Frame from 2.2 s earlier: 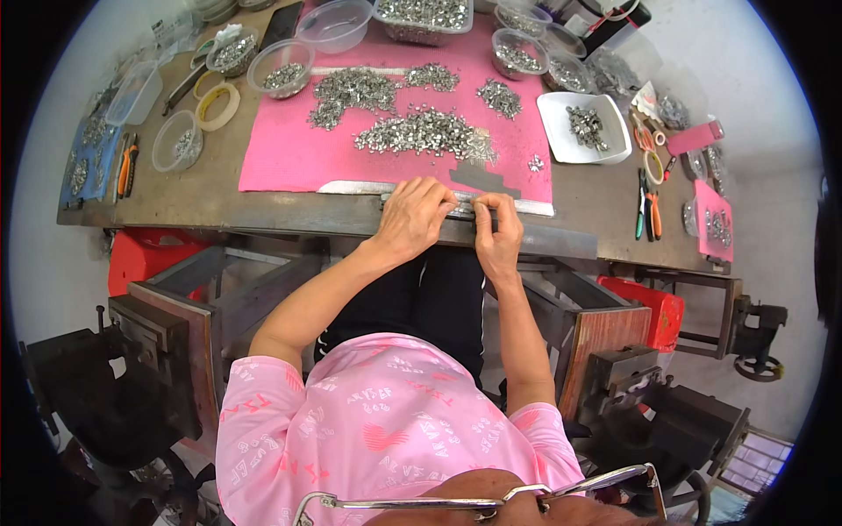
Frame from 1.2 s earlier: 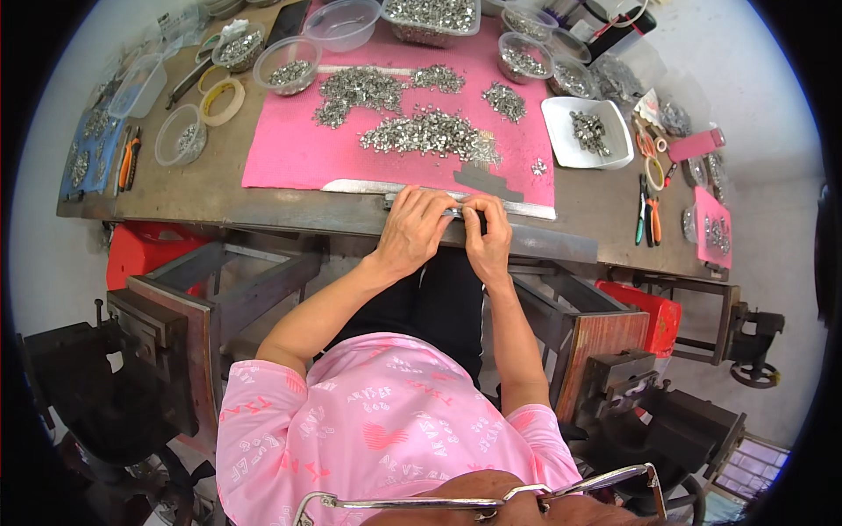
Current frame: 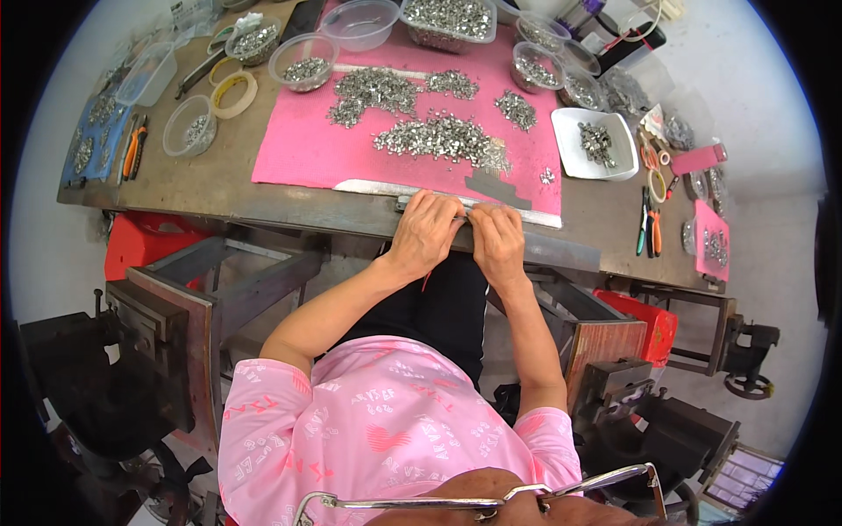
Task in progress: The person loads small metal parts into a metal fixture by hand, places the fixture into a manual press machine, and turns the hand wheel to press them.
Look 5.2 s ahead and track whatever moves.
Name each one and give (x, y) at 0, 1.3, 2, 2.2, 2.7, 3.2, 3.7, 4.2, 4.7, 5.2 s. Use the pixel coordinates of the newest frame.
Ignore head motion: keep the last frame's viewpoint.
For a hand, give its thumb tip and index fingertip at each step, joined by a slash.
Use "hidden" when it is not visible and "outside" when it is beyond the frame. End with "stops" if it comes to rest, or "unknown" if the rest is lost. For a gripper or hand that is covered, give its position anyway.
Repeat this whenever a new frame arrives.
left hand: (456, 224)/(458, 213) (420, 184)/(420, 182) (416, 204)/(413, 200) (420, 212)/(418, 206) (394, 114)/(396, 91) (408, 129)/(408, 125) (408, 172)/(419, 167) (399, 176)/(411, 169) (394, 182)/(406, 176) (394, 178)/(395, 167)
right hand: (473, 219)/(475, 211) (475, 218)/(477, 216) (483, 213)/(485, 211) (484, 205)/(487, 201) (406, 106)/(409, 102) (442, 168)/(446, 164) (458, 184)/(458, 179) (445, 202)/(446, 197) (438, 211)/(439, 206) (446, 184)/(452, 181)

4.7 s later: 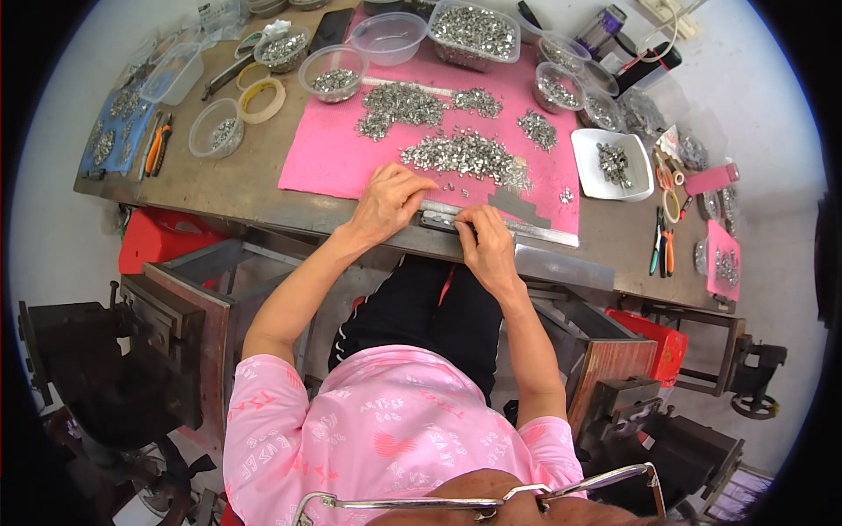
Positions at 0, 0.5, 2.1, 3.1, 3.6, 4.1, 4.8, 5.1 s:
left hand: (418, 194)/(431, 189) (418, 190)/(420, 179) (447, 225)/(448, 218) (429, 188)/(429, 181) (430, 189)/(425, 184) (426, 189)/(426, 183) (463, 225)/(463, 220) (463, 227)/(463, 222)
right hand: (461, 225)/(462, 220) (468, 199)/(474, 196) (465, 227)/(467, 221) (472, 207)/(474, 207) (469, 224)/(472, 221) (447, 192)/(449, 188) (477, 228)/(481, 225) (477, 227)/(480, 225)

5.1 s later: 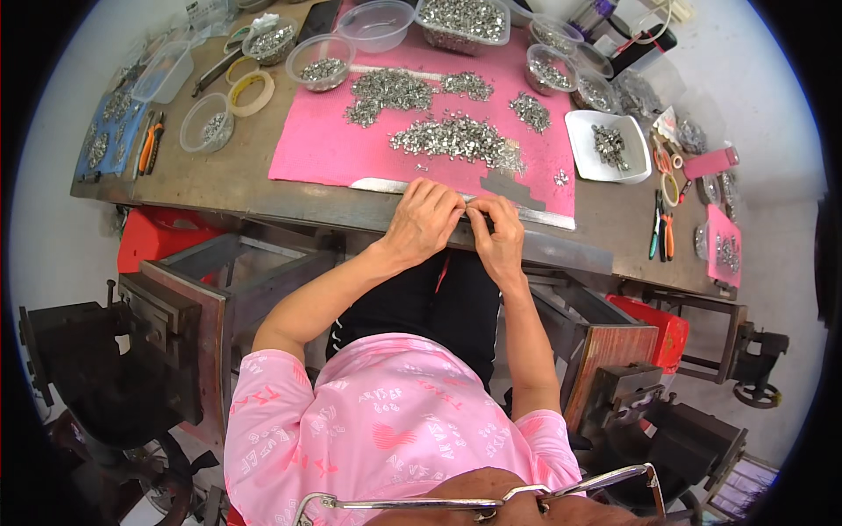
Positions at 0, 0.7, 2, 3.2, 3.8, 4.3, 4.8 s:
long metal fixture: (460, 212) (460, 212) (460, 212) (473, 216) (634, 391) (626, 399) (637, 404)
left hand: (456, 211)/(455, 206) (419, 166)/(417, 160) (467, 212)/(465, 207) (429, 216)/(427, 192) (617, 344)/(635, 335) (635, 383)/(643, 380) (592, 411)/(631, 384)
right hand: (470, 211)/(473, 209) (463, 197)/(463, 191) (479, 182)/(485, 177) (500, 248)/(512, 217) (595, 409)/(612, 412) (599, 411)/(612, 423) outside

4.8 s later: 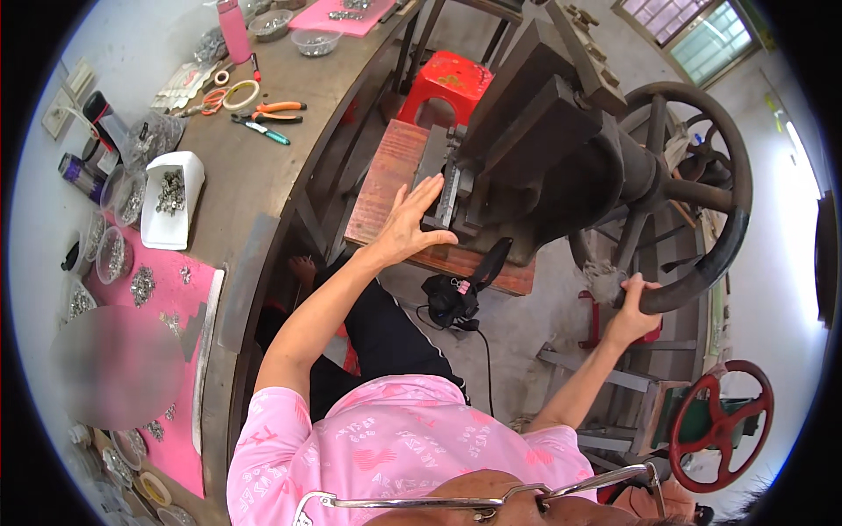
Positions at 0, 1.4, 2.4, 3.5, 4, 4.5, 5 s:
long metal fixture: (447, 196) (460, 186) (335, 239) (224, 356) (219, 394) stops
black press hand wheel: (658, 195) (661, 194) (627, 219) stops
left hand: (455, 243)/(441, 177) (457, 207)/(449, 160) (326, 257)/(315, 240) (221, 374)/(207, 368) (221, 441)/(220, 432) (224, 384)/(190, 386) (226, 387)/(194, 390)
right hand: (637, 275)/(645, 277) (700, 245)/(727, 239) (379, 247)/(375, 205) (232, 348)/(205, 331) (231, 351)/(208, 336) (215, 342)/(206, 342) (187, 238)/(179, 233)

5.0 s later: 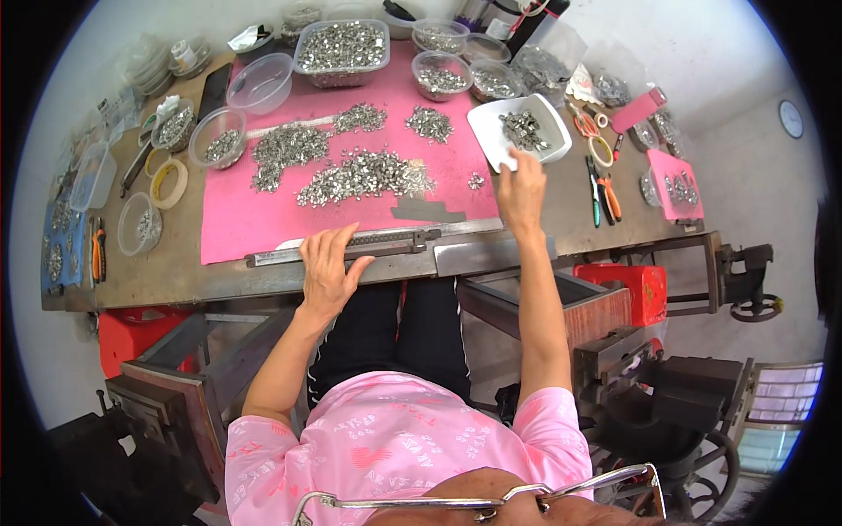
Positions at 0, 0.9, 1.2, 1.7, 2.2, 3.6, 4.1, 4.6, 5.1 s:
left hand: (369, 258)/(353, 224) (463, 182)/(464, 178) (464, 175)/(462, 169) (394, 234)/(393, 229) (396, 239)/(395, 231) (465, 170)/(464, 168) (462, 169)/(459, 167) (380, 218)/(381, 216) (388, 233)/(385, 227)
right hand: (500, 167)/(503, 156) (479, 208)/(483, 205) (441, 232)/(444, 228) (414, 238)/(416, 233) (459, 221)/(458, 214) (478, 176)/(481, 171) (466, 218)/(469, 217) (405, 238)/(408, 234) (408, 240)/(408, 235)

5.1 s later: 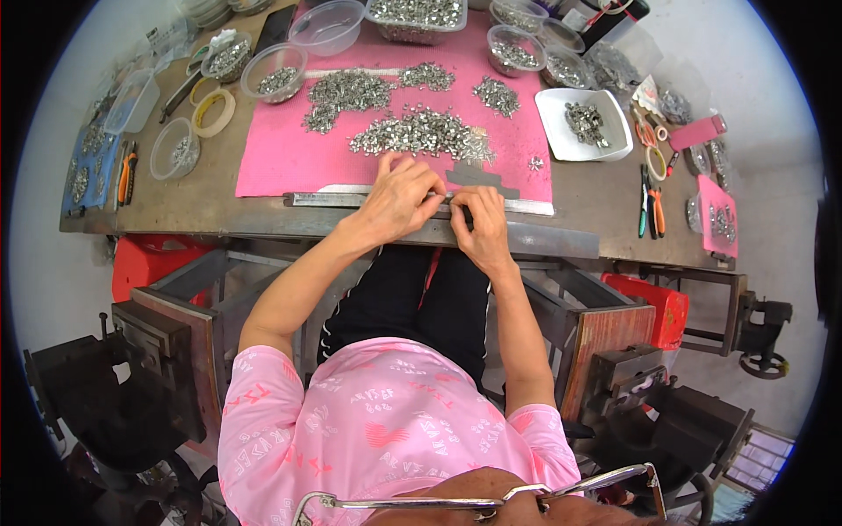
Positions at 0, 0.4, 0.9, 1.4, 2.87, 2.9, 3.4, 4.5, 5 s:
left hand: (438, 197)/(436, 190) (437, 203)/(440, 196) (446, 205)/(445, 198) (401, 172)/(377, 135) (384, 161)/(385, 155) (385, 161)/(385, 155) (380, 164)/(379, 160) (389, 166)/(388, 160) (390, 162)/(389, 157)
right hand: (456, 208)/(458, 202) (462, 204)/(461, 198) (469, 201)/(467, 191) (459, 205)/(464, 194) (418, 158)/(424, 155) (419, 159)/(425, 156) (427, 165)/(430, 164) (421, 189)/(423, 182) (419, 189)/(419, 185)

